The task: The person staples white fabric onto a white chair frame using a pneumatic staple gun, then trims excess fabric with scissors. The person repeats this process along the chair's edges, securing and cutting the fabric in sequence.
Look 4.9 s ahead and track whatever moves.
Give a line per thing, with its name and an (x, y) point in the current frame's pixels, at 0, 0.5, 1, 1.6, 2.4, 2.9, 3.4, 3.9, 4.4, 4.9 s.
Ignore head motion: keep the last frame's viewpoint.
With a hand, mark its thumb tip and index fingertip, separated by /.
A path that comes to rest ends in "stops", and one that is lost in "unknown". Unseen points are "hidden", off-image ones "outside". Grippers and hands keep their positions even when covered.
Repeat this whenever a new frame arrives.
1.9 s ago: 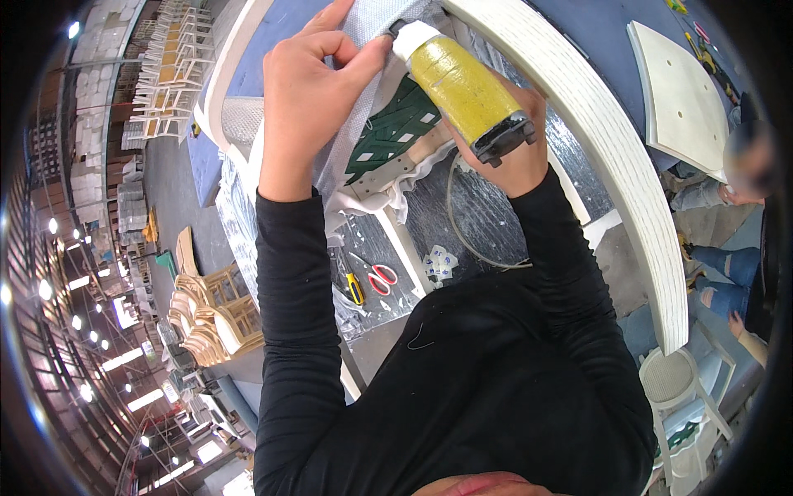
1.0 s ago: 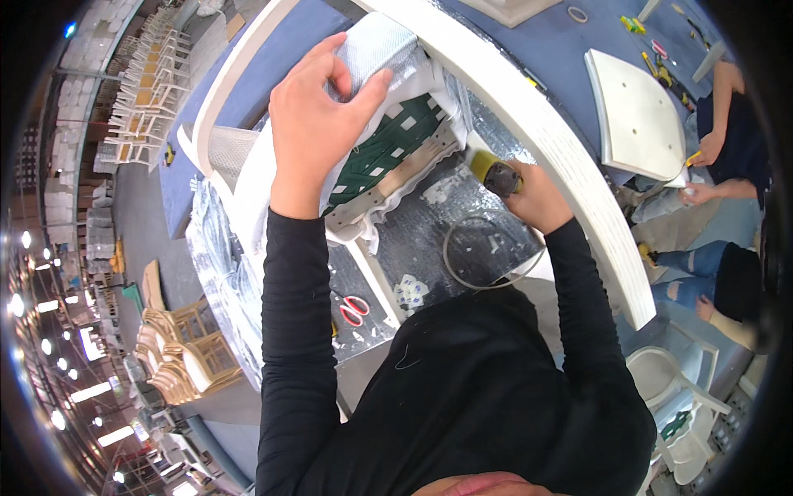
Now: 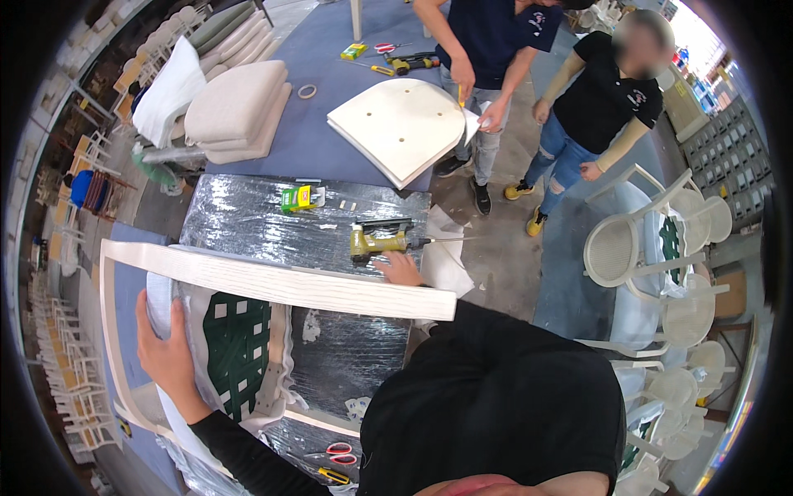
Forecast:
yellow pneumatic staple gun: (375, 243) (375, 243) (375, 243) (375, 243) (375, 243) (375, 243) (375, 243) (375, 243) (373, 239) (392, 235)
white fabric piping strip: hidden hidden (234, 457) (219, 451) (205, 409) (219, 355) (231, 392) (259, 376) (228, 428) (200, 398)
left hand: (174, 303)/(145, 292) (177, 300)/(145, 291) (184, 291)/(149, 289) (183, 288)/(152, 285) (228, 419)/(213, 415) (284, 468)/(283, 469) (255, 420)/(244, 413) (312, 406)/(318, 401) outside (210, 425)/(207, 427)
right hand: (388, 274)/(378, 261) (319, 201)/(310, 194) (192, 257)/(141, 230) (185, 268)/(147, 237) (308, 307)/(299, 294) (228, 385)/(229, 380) (332, 479)/(321, 468) (369, 358)/(352, 351) (397, 243)/(381, 229) (394, 242)/(398, 228)

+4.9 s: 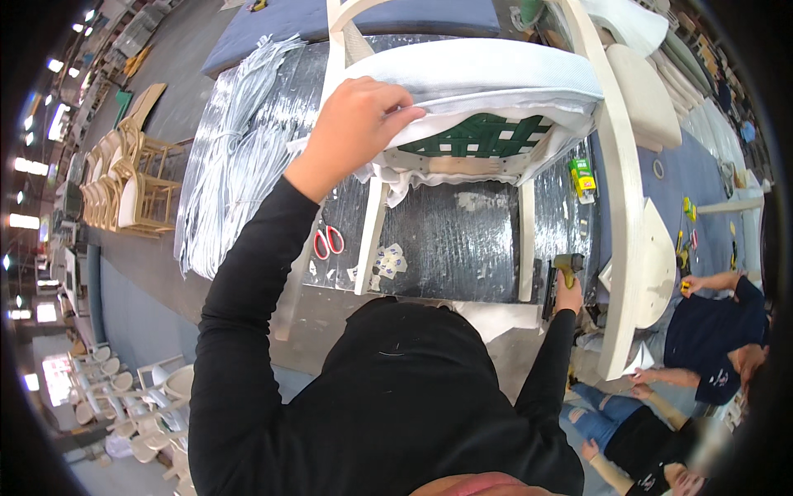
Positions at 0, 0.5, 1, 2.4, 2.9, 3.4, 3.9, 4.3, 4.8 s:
yellow pneumatic staple gun: (565, 273) (497, 259) (417, 166) (454, 170) (562, 165) (551, 146) (551, 143) (543, 143) (530, 144)
white fabric piping strip: (452, 103) (431, 91) (430, 91) (439, 85) (512, 91) (507, 85) (504, 84) (495, 83) (480, 82)
left hand: (413, 113)/(404, 107) (390, 99)/(372, 100) (390, 100)/(370, 105) (390, 96)/(366, 98) (532, 88)/(545, 53) (535, 85)/(553, 52) (530, 86)/(549, 50) (521, 85)/(544, 50) (508, 85)/(535, 47)
right hand: (557, 275)/(567, 276) (489, 260)/(493, 251) (396, 169)/(411, 151) (416, 204)/(436, 166) (522, 165)/(551, 153) (514, 154)/(545, 140) (513, 151)/(542, 137) (506, 153)/(535, 136) (495, 154)/(521, 140)

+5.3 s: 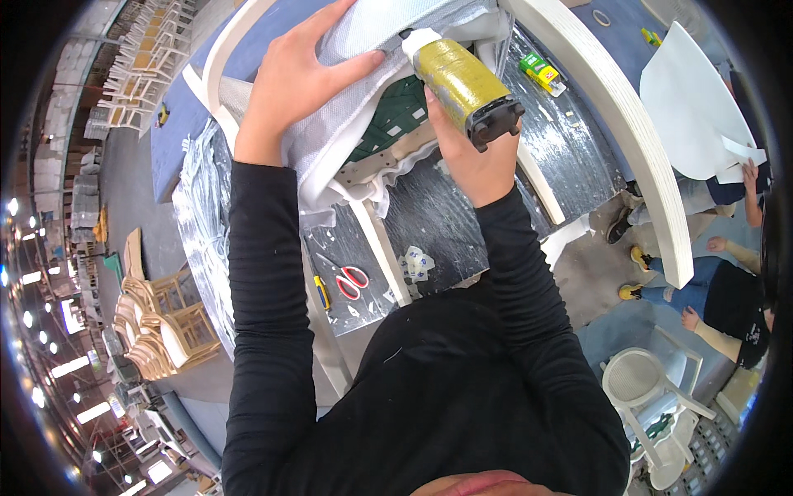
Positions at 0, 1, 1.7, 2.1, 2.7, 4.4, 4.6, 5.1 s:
yellow pneumatic staple gun: (462, 87) (425, 111) (411, 122) (405, 130) (397, 139) (350, 173) (349, 174) (372, 172)
white fabric piping strip: (359, 64) (339, 76) (322, 91) (313, 103) (274, 145) stops
left hand: (375, 60)/(357, 1) (352, 73)/(336, 13) (332, 94)/(321, 26) (320, 102)/(309, 36) (285, 76)/(307, 44) (276, 76)/(306, 52) (276, 78)/(307, 53) (285, 78)/(301, 48)
right hand: (426, 110)/(437, 85) (397, 142)/(416, 110) (378, 154)/(395, 121) (372, 163)/(394, 125) (364, 166)/(378, 138) (341, 197)/(347, 155) (341, 197)/(347, 155) (361, 198)/(367, 162)

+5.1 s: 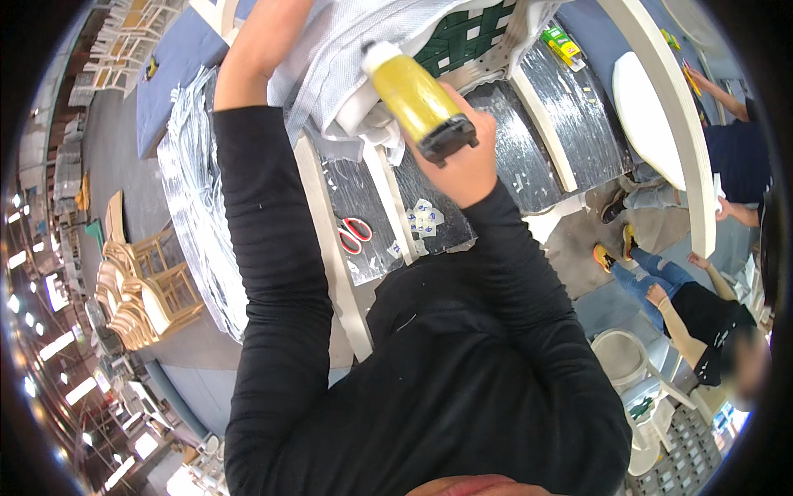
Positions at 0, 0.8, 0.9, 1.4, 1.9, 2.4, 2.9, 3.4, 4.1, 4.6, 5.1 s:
yellow pneumatic staple gun: (418, 102) (573, 187) (574, 166) (569, 138) (602, 167) (485, 180) (343, 149) (337, 153) stops
white fabric piping strip: (332, 40) outside outside (363, 18) (349, 29) (311, 66) (307, 66) (289, 85) (277, 100) (271, 115) (275, 106)
left hand: outside outside outside (283, 96)/(262, 77) (294, 118)/(285, 122) (290, 104)/(277, 118) (289, 110)/(278, 120) (285, 112)/(275, 121) (282, 115)/(275, 123) stops
right hand: (401, 130)/(414, 90) (570, 195)/(574, 195) (570, 177)/(575, 176) (572, 150)/(580, 143) (603, 150)/(606, 154) (454, 199)/(453, 177) (335, 166)/(332, 125) (324, 176)/(328, 125) (328, 179)/(328, 128) stops

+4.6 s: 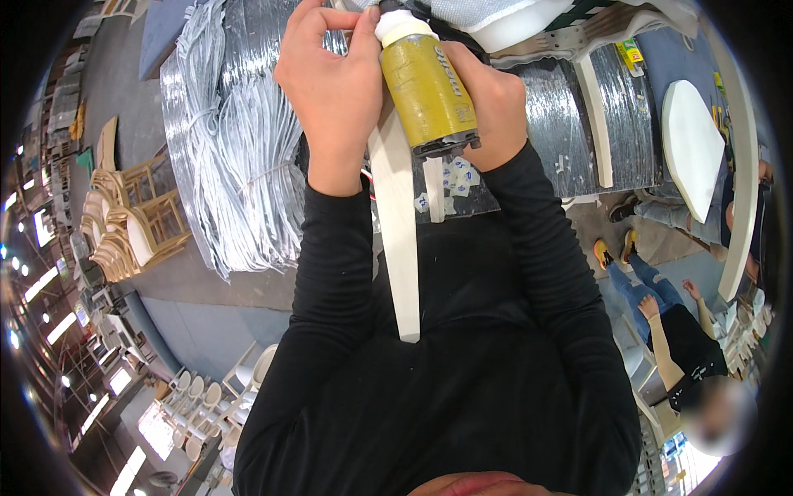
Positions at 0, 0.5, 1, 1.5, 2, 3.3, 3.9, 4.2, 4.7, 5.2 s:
yellow pneumatic staple gun: (426, 87) (429, 87) (430, 64) (461, 63) (483, 35) (465, 41) (451, 44) (450, 45) (438, 50) (433, 54)
white fabric piping strip: (369, 7) outside outside outside outside (365, 13) (363, 17) (369, 7) (363, 24) (361, 26)
left hand: (373, 14)/(360, 23) (369, 16)/(360, 27) (369, 11)/(351, 9) outside outside outside outside outside outside outside
right hand: (408, 112)/(428, 53) (409, 110)/(429, 50) (423, 94)/(437, 46) (449, 102)/(481, 41) (465, 54)/(506, 12) (448, 64)/(482, 10) (436, 71)/(470, 14) (433, 67)/(464, 16) (421, 74)/(449, 23) (413, 87)/(447, 21)

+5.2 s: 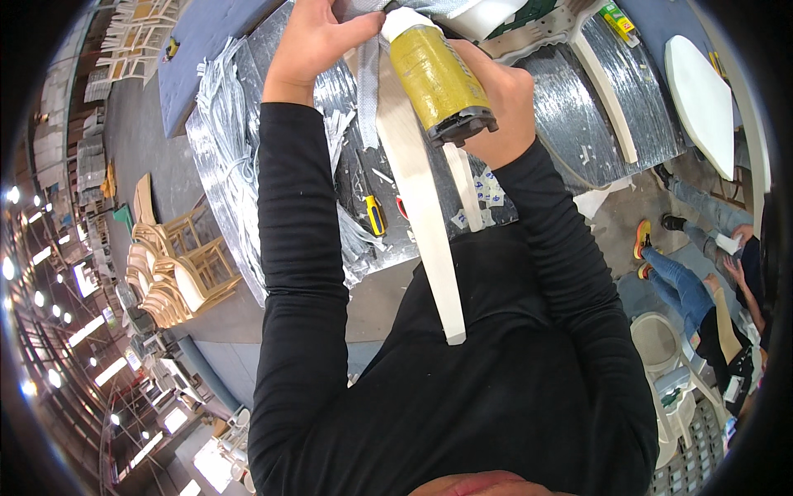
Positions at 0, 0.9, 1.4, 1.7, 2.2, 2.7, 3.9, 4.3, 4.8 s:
yellow pneumatic staple gun: (437, 76) (427, 84) (426, 86) (484, 150) (579, 238) (635, 169) (646, 133) stops
white fabric piping strip: (367, 62) outside stops
left hand: (386, 25)/outside outside outside outside outside outside (413, 131)/(380, 108) (443, 169)/(381, 120) (449, 168)/(382, 118)
right hand: (424, 111)/(437, 44) (415, 117)/(428, 54) (416, 113)/(427, 56) (481, 169)/(483, 127) (575, 243)/(581, 233) (628, 181)/(631, 165) unknown

